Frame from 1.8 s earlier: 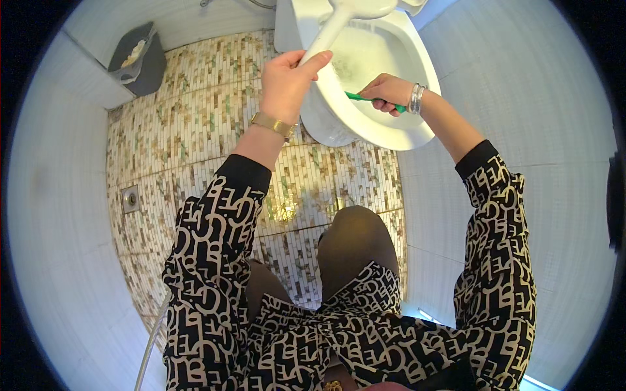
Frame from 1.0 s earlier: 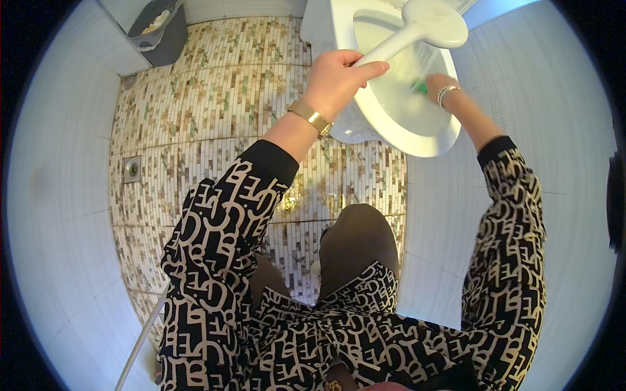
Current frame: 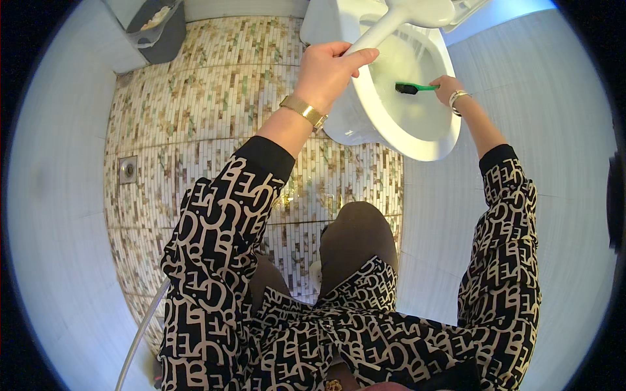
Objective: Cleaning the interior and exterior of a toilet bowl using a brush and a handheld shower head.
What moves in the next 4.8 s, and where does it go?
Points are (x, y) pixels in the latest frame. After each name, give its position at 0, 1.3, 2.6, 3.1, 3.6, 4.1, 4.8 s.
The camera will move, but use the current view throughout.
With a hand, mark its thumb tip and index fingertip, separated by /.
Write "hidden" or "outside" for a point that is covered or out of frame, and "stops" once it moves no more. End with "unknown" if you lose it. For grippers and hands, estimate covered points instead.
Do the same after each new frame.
white handheld shower head: (403, 14) (408, 22) (414, 25) (392, 17) (400, 20) (398, 20) (413, 23)
green scrub brush: (421, 88) (382, 86) (383, 68) (369, 52) (404, 50) (407, 104) (388, 109)
right hand: (439, 92)/(431, 87) (389, 92)/(392, 95) (385, 69)/(386, 72) (379, 39)/(379, 43) (411, 69)/(413, 70) (422, 111)/(422, 110) (395, 112)/(399, 119)

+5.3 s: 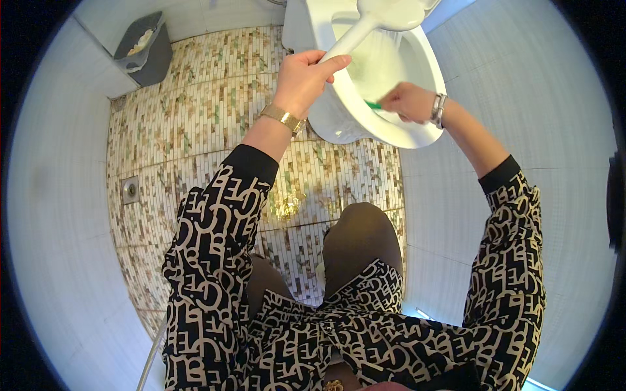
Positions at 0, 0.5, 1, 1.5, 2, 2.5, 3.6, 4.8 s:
white handheld shower head: (375, 17) (373, 25) (403, 48) (417, 42) (406, 30) (381, 13) (382, 106) (415, 90)
green scrub brush: (378, 106) (408, 124) (362, 96) (417, 67) (418, 67) (409, 67) (364, 92) (358, 135)
left hand: (347, 59)/(341, 65) (348, 64)/(340, 72) (362, 80)/(354, 87) (379, 79)/(371, 87) (369, 69)/(362, 78) (355, 56)/(349, 63) (345, 151)/(339, 142) (397, 122)/(384, 111)
right hand: (395, 112)/(398, 118) (423, 125)/(422, 128) (374, 109)/(374, 101) (428, 85)/(431, 84) (425, 83)/(426, 83) (416, 82)/(415, 82) (391, 125)/(389, 121) (383, 160)/(380, 146)

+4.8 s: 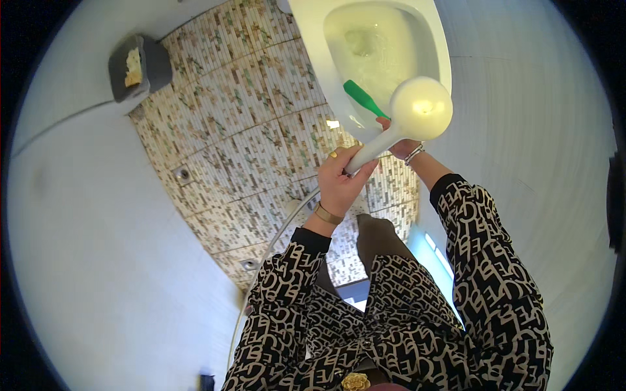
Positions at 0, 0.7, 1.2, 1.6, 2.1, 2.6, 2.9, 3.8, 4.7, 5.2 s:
white handheld shower head: (406, 122) (489, 75) (562, 100) (566, 77) outside outside outside outside (338, 85) (428, 130)
green scrub brush: (373, 106) (368, 104) (401, 64) outside hidden hidden hidden hidden (398, 117) (442, 100)
left hand: (384, 159)/(376, 147) (429, 88)/(432, 54) (515, 69)/(525, 36) unknown
right hand: (395, 128)/(393, 116) (380, 131)/(379, 121) (406, 85)/(402, 81) outside outside unknown

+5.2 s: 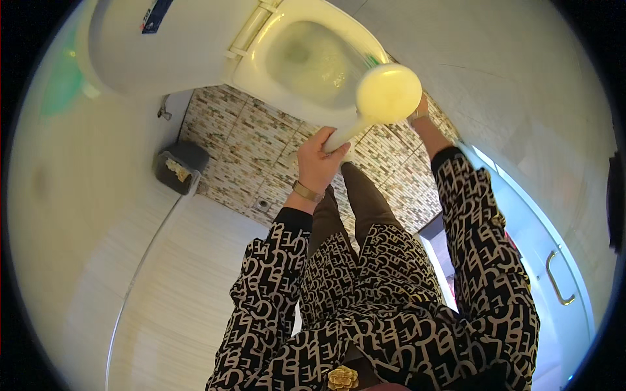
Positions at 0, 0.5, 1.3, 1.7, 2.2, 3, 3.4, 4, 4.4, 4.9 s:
white handheld shower head: (377, 107) (299, 103) (208, 124) (205, 121) (204, 147) (218, 143) (259, 131) (282, 125) (293, 115) (273, 120)
green scrub brush: (377, 65) (381, 77) (314, 27) (313, 25) (254, 66) (272, 95) (319, 110) (338, 124) (343, 111) (334, 97)
left hand: (333, 149)/(327, 136) (310, 145)/(304, 148) (253, 144)/(252, 155) (246, 146)/(246, 159) (241, 162)/(242, 176) (246, 166)/(244, 179) (272, 163)/(269, 169) (291, 159)/(286, 162) (300, 152)/(296, 152) (290, 154)/(286, 154)
right hand: (378, 89)/(377, 87) (380, 82)/(385, 86) (310, 35)/(317, 45) (302, 38)/(309, 47) (261, 75)/(269, 81) (268, 108)/(272, 120) (316, 119)/(318, 125) (339, 132)/(347, 137) (343, 111)/(352, 115) (349, 99)/(351, 99)

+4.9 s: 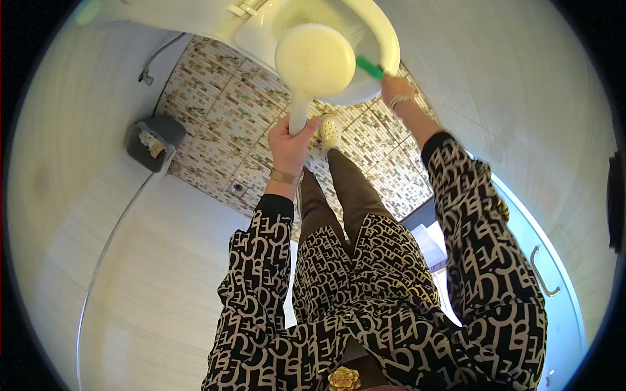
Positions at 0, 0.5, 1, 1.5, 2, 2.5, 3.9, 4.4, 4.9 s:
white handheld shower head: (311, 75) (275, 49) (296, 49) (316, 56) (297, 66) (247, 69) (222, 57) (140, 76) (153, 58)
green scrub brush: (375, 71) (378, 55) (381, 37) (384, 20) (376, 83) (328, 73) (303, 12) outside outside
left hand: (322, 117)/(316, 117) (301, 101)/(296, 109) (314, 102)/(310, 105) (328, 108)/(322, 113) (313, 113)/(309, 114) (290, 102)/(282, 112) (275, 91)/(268, 104) (236, 95)/(237, 113) (243, 86)/(244, 109)
right hand: (391, 78)/(392, 78) (371, 5)/(376, 4) (377, 3)/(380, 4) (395, 21)/(399, 21) (379, 87)/(386, 92) (338, 74)/(343, 85) outside outside outside

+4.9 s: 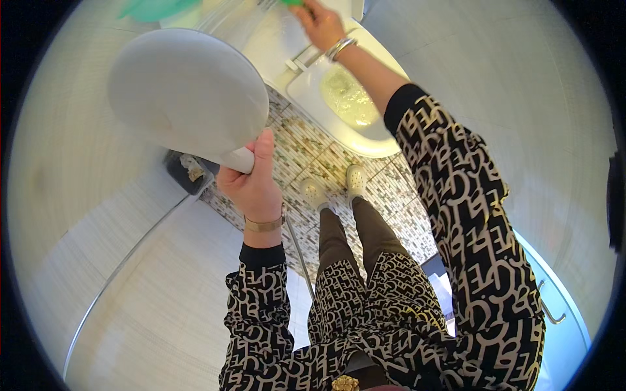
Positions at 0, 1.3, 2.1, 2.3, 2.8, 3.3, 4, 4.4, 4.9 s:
white handheld shower head: (196, 106) (196, 125) (210, 115) (195, 102) (252, 133) (331, 129) (333, 128) (298, 114) (264, 105)
green scrub brush: (295, 4) (277, 60) (313, 19) outside (423, 49) (423, 146) (352, 87) (407, 95) (361, 39)
white toilet lid: (284, 29) (284, 29) (284, 29) (282, 24) (344, 47) (365, 86) (349, 85) stops
left hand: (261, 135)/(261, 152) (252, 146)/(250, 159) (250, 148)/(252, 160) (250, 134)/(251, 150) (280, 161)/(280, 178) (334, 164)/(329, 165) (334, 163)/(330, 159) (321, 158)/(317, 152) (301, 153)/(292, 145)
right hand: (298, 8)/(302, 5) (279, 58)/(280, 55) outside outside (396, 58)/(398, 69) (415, 140)/(410, 147) (362, 108)/(364, 102) (400, 101)/(403, 99) (358, 42)/(362, 44)

